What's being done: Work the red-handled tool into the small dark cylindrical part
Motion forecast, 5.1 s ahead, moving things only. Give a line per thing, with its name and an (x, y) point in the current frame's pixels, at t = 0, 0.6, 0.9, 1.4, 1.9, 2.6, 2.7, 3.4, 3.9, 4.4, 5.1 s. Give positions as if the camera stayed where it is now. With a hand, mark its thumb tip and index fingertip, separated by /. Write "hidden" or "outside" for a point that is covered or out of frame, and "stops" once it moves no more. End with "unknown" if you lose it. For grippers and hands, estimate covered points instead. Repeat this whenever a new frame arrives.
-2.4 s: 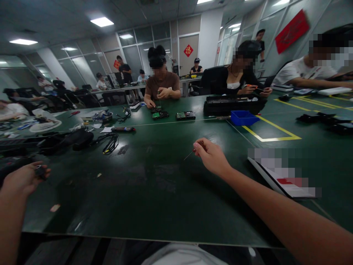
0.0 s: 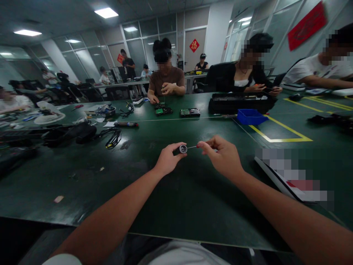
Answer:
right hand: (199, 142)/(203, 148) (198, 147)/(199, 146) (200, 148)/(196, 147) (202, 146)/(198, 144) (204, 142)/(202, 139) (209, 136)/(206, 140) (208, 137)/(205, 139) (199, 143)/(204, 147) (203, 146)/(199, 146) (204, 143)/(199, 141) (203, 143)/(201, 140)

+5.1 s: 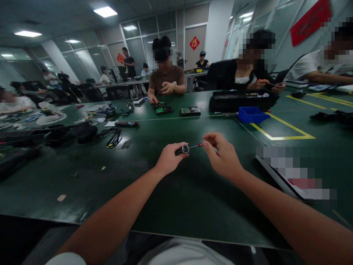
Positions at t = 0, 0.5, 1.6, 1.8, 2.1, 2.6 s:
red-handled screwdriver: (201, 145) (206, 140) (204, 143) stops
small dark cylindrical part: (182, 150) (182, 150) (181, 149) (181, 150) (185, 159) (178, 148)
small round metal insert: (185, 149) (185, 149) (190, 159) (190, 159) (190, 159) (176, 149)
left hand: (188, 155)/(189, 145) (187, 153)/(189, 144) (185, 154)/(186, 145) (185, 155)/(186, 145) (192, 164)/(189, 156) (184, 149)/(184, 148)
right hand: (204, 142)/(202, 139) (213, 132)/(209, 136) (205, 139)/(203, 142) stops

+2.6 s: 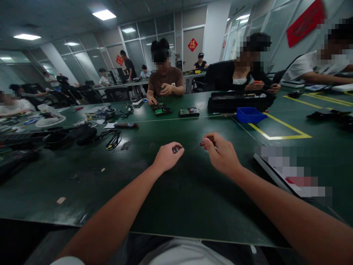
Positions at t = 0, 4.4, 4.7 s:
small dark cylindrical part: (176, 149) hidden (56, 158)

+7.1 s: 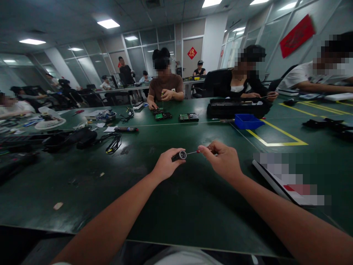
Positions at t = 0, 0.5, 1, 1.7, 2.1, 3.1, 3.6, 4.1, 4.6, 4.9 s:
red-handled screwdriver: (199, 152) (198, 154) (198, 152) (198, 150) (203, 149) (198, 150) (199, 152) (198, 153) (198, 148) (205, 147)
right hand: (199, 147)/(206, 156) (196, 154)/(198, 154) (198, 149)/(196, 152) (201, 148)/(199, 146) (207, 140)/(206, 145) (199, 148)/(198, 149) (201, 147)/(197, 146) (201, 148)/(197, 145) (201, 144)/(199, 146) (210, 139)/(207, 146)

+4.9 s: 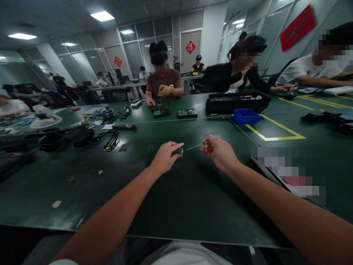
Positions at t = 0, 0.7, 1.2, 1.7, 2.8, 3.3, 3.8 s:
small round metal insert: (181, 150) (182, 152) (182, 151) (180, 148) (184, 152) (186, 154) (188, 153)
left hand: (181, 155)/(184, 144) (183, 157)/(185, 146) (183, 157)/(185, 146) (181, 153)/(183, 142) (184, 157)/(187, 146) (183, 156)/(186, 147) (184, 145)/(182, 147)
right hand: (208, 134)/(206, 141) (199, 139)/(200, 146) (202, 141)/(197, 138) (204, 137)/(200, 140) (201, 138)/(198, 142) (202, 139)/(200, 143) (205, 137)/(203, 140)

